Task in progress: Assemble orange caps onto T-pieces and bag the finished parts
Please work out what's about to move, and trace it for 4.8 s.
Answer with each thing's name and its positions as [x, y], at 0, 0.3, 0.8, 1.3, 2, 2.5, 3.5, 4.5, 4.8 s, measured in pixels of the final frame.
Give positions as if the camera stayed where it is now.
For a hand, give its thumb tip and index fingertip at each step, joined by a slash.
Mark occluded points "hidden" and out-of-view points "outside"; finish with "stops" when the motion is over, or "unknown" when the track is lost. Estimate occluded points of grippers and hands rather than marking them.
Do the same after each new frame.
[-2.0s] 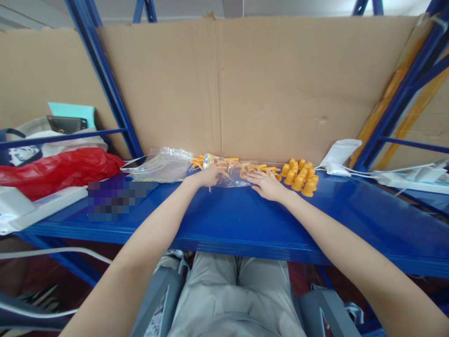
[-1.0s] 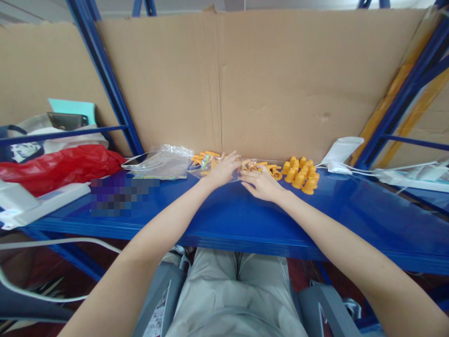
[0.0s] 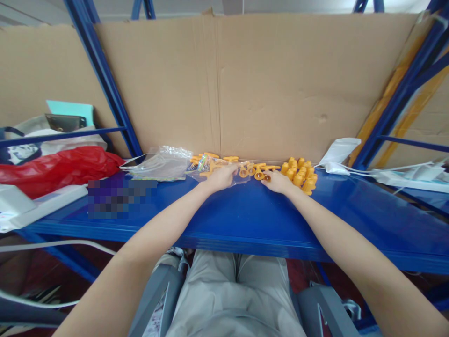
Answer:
clear plastic bag with colorful header: [223, 173] [221, 173] [217, 170] [216, 168] [222, 169] [223, 168] [236, 180] [236, 175] [242, 173]
orange capped T-piece: [269, 170] [268, 171] [268, 172] [269, 172] [276, 156] [255, 163] [248, 175] [237, 173] [236, 175]
left hand: [231, 175]/[236, 177] [230, 181]/[235, 182] [231, 179]/[233, 179] [229, 177]/[233, 179] [228, 169]/[234, 173] [229, 170]/[234, 173] [244, 174]/[248, 178] [216, 175]/[205, 175] [217, 172]/[211, 175]
right hand: [262, 179]/[262, 172] [261, 178]/[262, 172] [261, 178]/[261, 173] [264, 176]/[264, 171] [278, 158]/[280, 152] [259, 164]/[256, 155] [243, 183]/[241, 174] [247, 179]/[247, 172] [247, 182]/[249, 174]

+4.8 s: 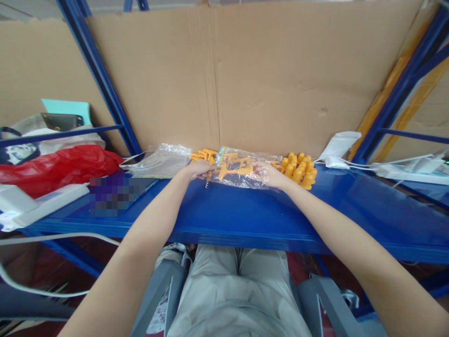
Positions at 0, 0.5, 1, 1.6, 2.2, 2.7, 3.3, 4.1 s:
clear plastic bag with colorful header: [241, 169] [243, 173] [242, 175] [241, 174] [239, 175] [242, 179] stops
orange capped T-piece: [236, 171] [237, 175] [235, 177] [233, 179] [230, 181] [230, 185] stops
left hand: [216, 168]/[211, 172] [219, 171]/[218, 175] [215, 175]/[214, 176] [213, 176]/[214, 178] [211, 174]/[210, 178] [234, 162]/[235, 155] [238, 167]/[235, 156] [238, 167]/[235, 156]
right hand: [247, 177]/[249, 170] [245, 179]/[245, 173] [245, 181]/[245, 176] [245, 183]/[245, 181] [243, 183]/[244, 183] [241, 186]/[240, 184] [248, 181]/[245, 183] [274, 170]/[272, 167]

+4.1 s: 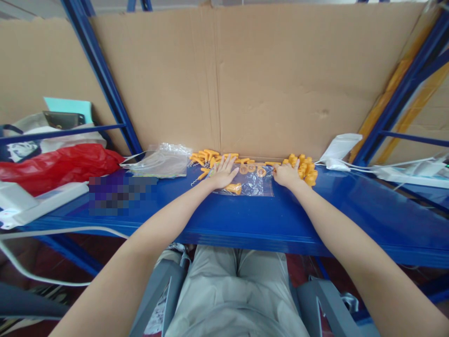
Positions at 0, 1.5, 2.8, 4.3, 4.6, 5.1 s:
orange capped T-piece: [276, 169] [276, 165] [254, 182] [244, 181] [241, 180] [239, 175]
left hand: [239, 168]/[236, 157] [238, 168]/[237, 158] [240, 169]/[237, 159] [246, 173]/[243, 166] stops
right hand: [274, 171]/[273, 168] [285, 147]/[284, 147] [257, 189]/[253, 181] [244, 181]/[241, 173] [245, 180]/[241, 170] [271, 160]/[265, 162]

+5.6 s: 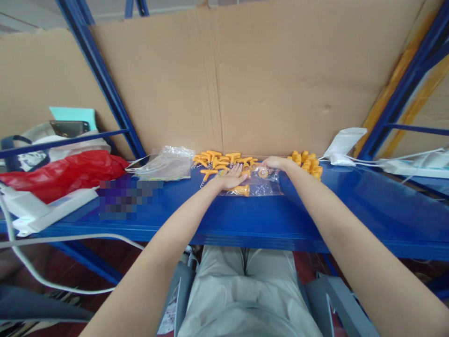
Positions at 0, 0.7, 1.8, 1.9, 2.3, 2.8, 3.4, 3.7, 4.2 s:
orange capped T-piece: [263, 170] [269, 156] [264, 174] [262, 173] [259, 169] [259, 168] [260, 172] [255, 178] [256, 181]
left hand: [249, 174]/[245, 166] [249, 174]/[244, 166] [243, 165]/[241, 172] unknown
right hand: [261, 167]/[258, 170] [274, 156]/[270, 155] [260, 175]/[264, 177] [260, 173]/[264, 176] [259, 170]/[261, 177] [259, 171]/[260, 176] [259, 177]/[254, 169] [261, 184]/[251, 172] [260, 184]/[261, 187]

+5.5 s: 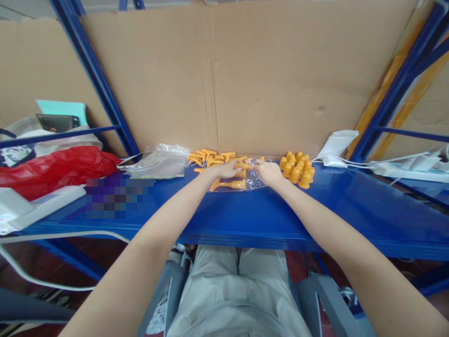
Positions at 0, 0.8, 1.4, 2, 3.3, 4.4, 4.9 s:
orange capped T-piece: [246, 167] [245, 173] [244, 174] [243, 175] [245, 175] stops
left hand: [242, 168]/[240, 162] [243, 162]/[245, 165] [240, 164]/[242, 161] [242, 179]/[239, 166] [242, 179]/[236, 177] stops
right hand: [257, 168]/[254, 168] [250, 173]/[247, 173] [250, 171]/[257, 171] [242, 173]/[245, 182] [244, 176]/[257, 182] [261, 151]/[259, 152] [249, 172]/[243, 167]

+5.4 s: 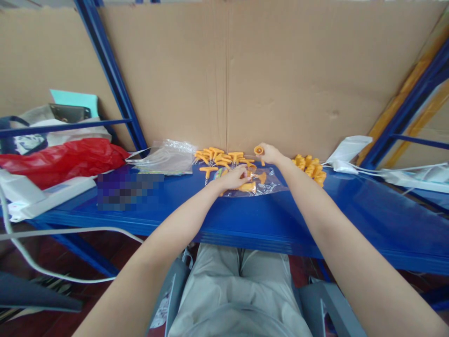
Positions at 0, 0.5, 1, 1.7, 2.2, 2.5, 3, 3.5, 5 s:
orange capped T-piece: [265, 149] [280, 123] [281, 148] [281, 182] [277, 182] [268, 183] [263, 181] [263, 182] [267, 186]
left hand: [251, 177]/[244, 179] [251, 178]/[244, 180] [252, 178]/[245, 180] [251, 176]/[249, 178] [249, 167]/[251, 167] [238, 161]/[240, 164] [237, 162]/[239, 164] [248, 170]/[248, 162] [245, 164]/[245, 164]

